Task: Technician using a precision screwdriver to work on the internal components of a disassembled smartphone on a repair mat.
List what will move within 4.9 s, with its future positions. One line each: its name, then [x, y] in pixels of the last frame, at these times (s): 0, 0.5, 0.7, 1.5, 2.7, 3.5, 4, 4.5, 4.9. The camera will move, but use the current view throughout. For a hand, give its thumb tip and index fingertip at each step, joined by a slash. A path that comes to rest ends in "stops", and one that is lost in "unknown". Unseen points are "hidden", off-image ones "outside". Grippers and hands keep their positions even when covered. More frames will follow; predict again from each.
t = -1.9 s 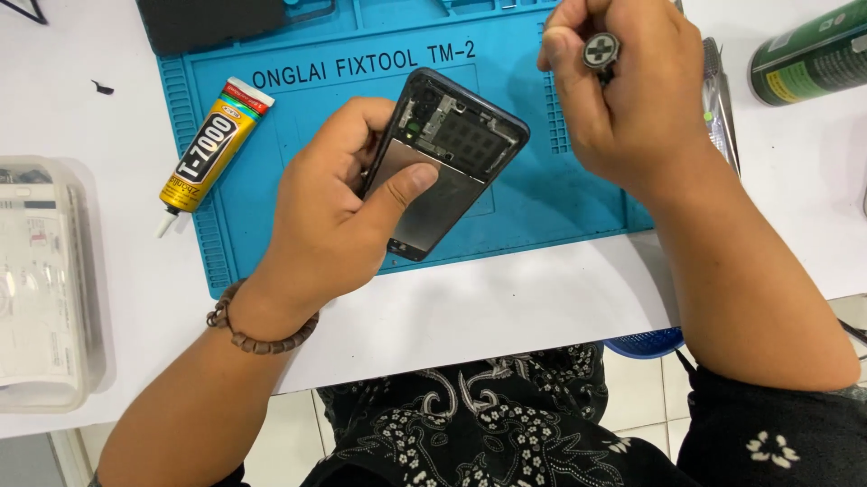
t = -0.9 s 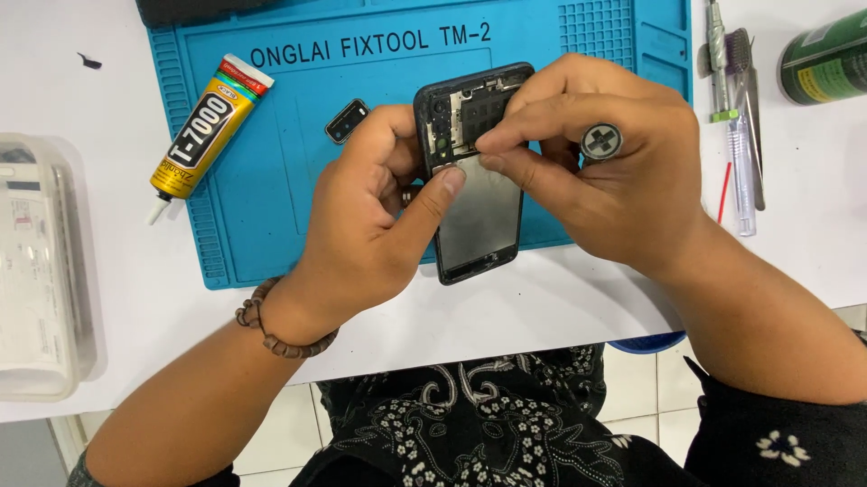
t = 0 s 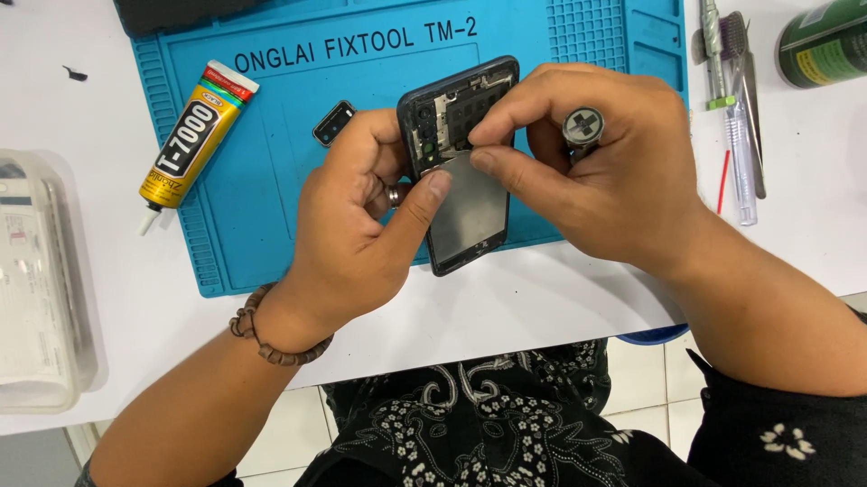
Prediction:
opened black smartphone: [463, 170] [465, 172] [457, 176] [447, 190] [458, 162] [467, 197] [458, 200] stops
silver precision screwdriver: [581, 131] [578, 136] [558, 166] [578, 138] [536, 121] [633, 75] [614, 38] [593, 48] [608, 68]
left hand: [444, 178]/[437, 131] [442, 182]/[436, 146] [437, 178]/[421, 162] [424, 173]/[425, 142] [478, 219]/[425, 97] [457, 245]/[498, 160] [385, 110]/[370, 103] [402, 109]/[391, 115] [396, 110]/[392, 120]
right hand: [476, 145]/[490, 144] [469, 145]/[493, 145] [461, 147]/[478, 157] [467, 156]/[477, 100] [477, 148]/[512, 126] outside [569, 41]/[566, 48] [548, 47]/[573, 31] [645, 4]/outside

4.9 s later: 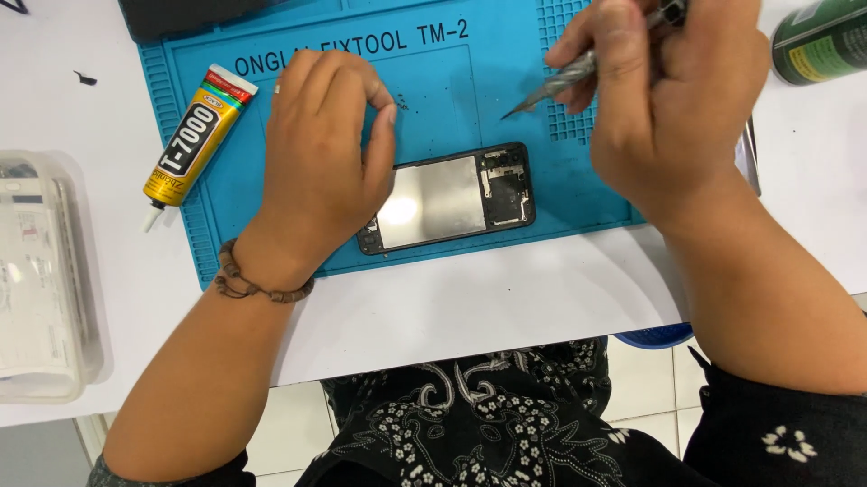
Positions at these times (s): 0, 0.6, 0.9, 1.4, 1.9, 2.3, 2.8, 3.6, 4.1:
silver precision screwdriver: [585, 65] [550, 96] [550, 96] [549, 98] [560, 111] [563, 137] [542, 146] [533, 150] [506, 182]
tiny screw: hidden [410, 145] [407, 145] [418, 151] [440, 166] hidden hidden hidden hidden
left hand: [384, 109]/[380, 118] [397, 130]/[388, 89] [396, 132]/[392, 89] [411, 141]/[404, 103] [431, 168]/[426, 110] [467, 253]/[466, 139] [457, 236]/[466, 159] [454, 233]/[477, 179] [454, 232]/[468, 182]
right hand: [617, 2]/outside [521, 105]/[606, 52] [520, 103]/[599, 50] [515, 100]/[589, 56] [519, 111]/[600, 63] [527, 132]/[556, 113] [505, 143]/[530, 134] [498, 147]/[520, 140] [458, 200]/[509, 163]

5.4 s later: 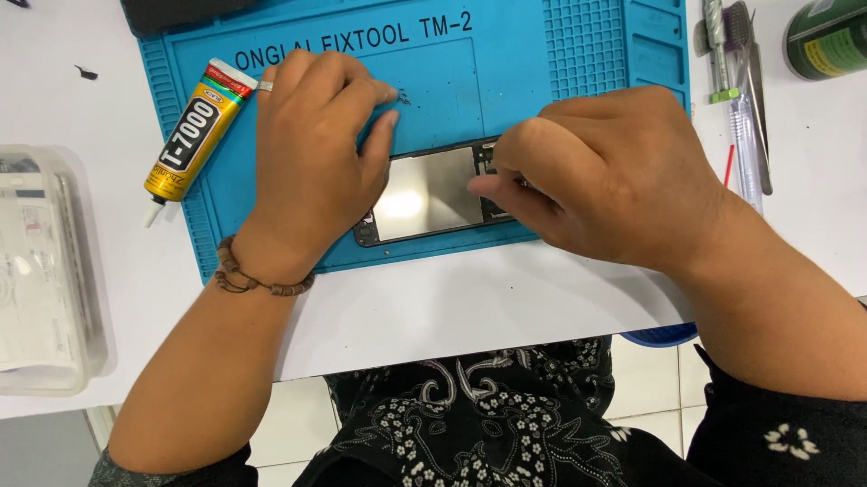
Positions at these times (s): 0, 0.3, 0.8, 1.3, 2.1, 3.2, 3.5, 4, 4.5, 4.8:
silver precision screwdriver: [522, 179] [512, 174] [508, 178] [508, 170] [510, 166] [558, 107] [543, 118] [545, 112] [563, 89] [557, 92]
left hand: [393, 108]/[389, 100] [396, 104]/[396, 107] [394, 107]/[391, 105] [387, 101]/[379, 109] [419, 143]/[410, 123] [429, 153]/[423, 127] [430, 152]/[429, 133] [438, 162]/[438, 134] [433, 159]/[432, 130] [468, 212]/[455, 159]
right hand: [474, 175]/[529, 172] [505, 156]/[511, 169] [478, 176]/[512, 174] [473, 178]/[508, 153] [478, 181]/[500, 151] [520, 121]/[587, 72] [508, 139]/[567, 97] [516, 117]/[564, 81] [522, 84]/[570, 57] [517, 89]/[550, 65]

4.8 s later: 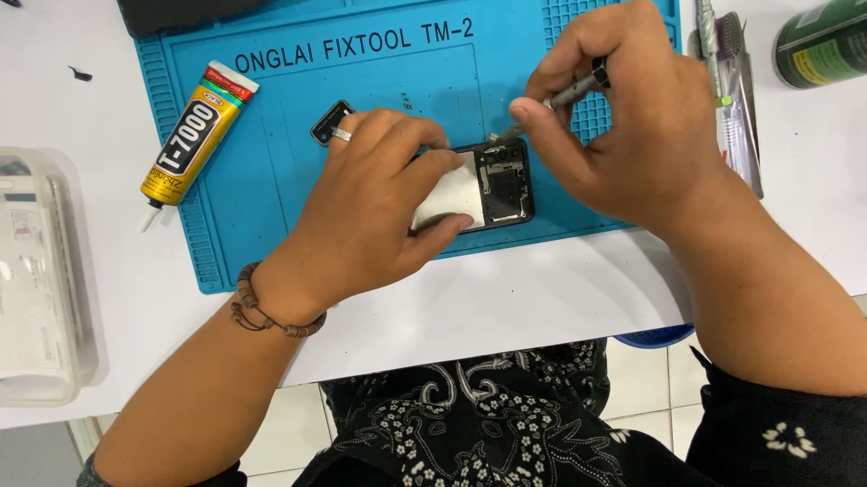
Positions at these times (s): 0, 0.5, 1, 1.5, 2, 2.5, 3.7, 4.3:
silver precision screwdriver: [561, 99] [554, 105] [531, 130] [532, 121] [530, 123] [527, 125] [523, 128] [521, 132]
left hand: [472, 217]/[460, 164] [472, 216]/[462, 166] [463, 198]/[446, 154] [400, 123]/[395, 111] [405, 118]/[406, 87] [477, 220]/[466, 162] [470, 242]/[472, 169] [480, 229]/[463, 174]
right hand: [521, 96]/[555, 73] [515, 98]/[551, 77] [487, 141]/[512, 104] [502, 128]/[511, 99] [505, 130]/[513, 103] [511, 131]/[514, 111] [481, 137]/[510, 111] [484, 133]/[517, 114]

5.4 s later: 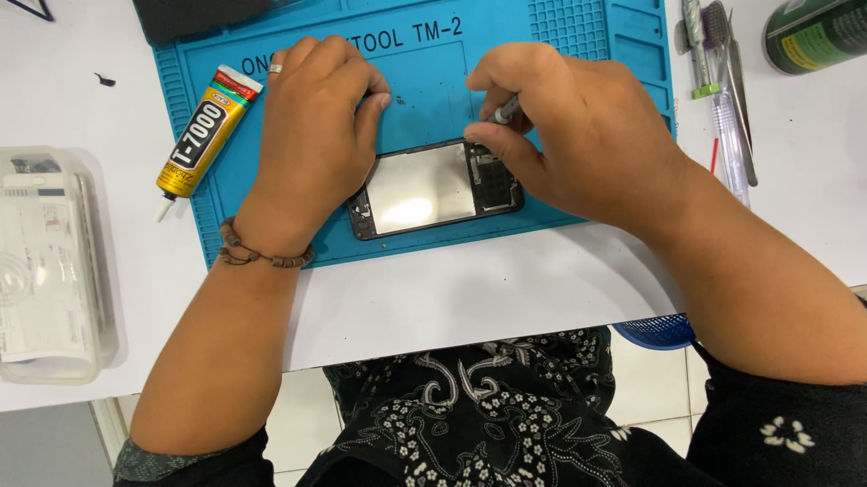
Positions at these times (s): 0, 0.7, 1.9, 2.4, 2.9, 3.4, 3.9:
silver precision screwdriver: [507, 110] [536, 79] [540, 85] [556, 80] [550, 84] [543, 95] [544, 103]
tiny screw: hidden [413, 122] [420, 131] [510, 124] hidden hidden hidden
left hand: [382, 94]/[378, 101] [396, 122]/[394, 85] [422, 143]/[402, 67] [459, 231]/[457, 141] [456, 230]/[455, 145] stops
right hand: [474, 132]/[487, 85] [511, 84]/[579, 30] [506, 94]/[565, 46] [540, 80]/[546, 57] [533, 82]/[537, 61] [526, 92]/[532, 77] [493, 114]/[543, 77]

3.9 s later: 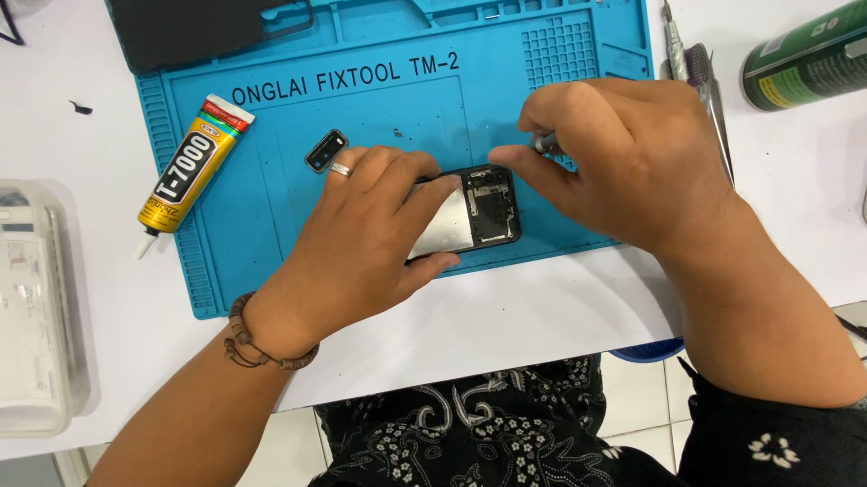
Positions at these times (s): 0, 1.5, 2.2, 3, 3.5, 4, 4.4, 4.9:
left hand: [451, 265]/[454, 184] [382, 144]/[382, 124] [376, 132]/[379, 138] [379, 149]/[383, 156] [406, 170]/[415, 170] [418, 177]/[424, 170] [416, 184]/[431, 170] [427, 193]/[413, 154]
right hand: [493, 152]/[544, 119] [510, 142]/[542, 128] [497, 163]/[538, 107] [499, 145]/[543, 108] [501, 157]/[537, 100] [522, 149]/[532, 110] [499, 149]/[528, 108] [523, 156]/[599, 113]

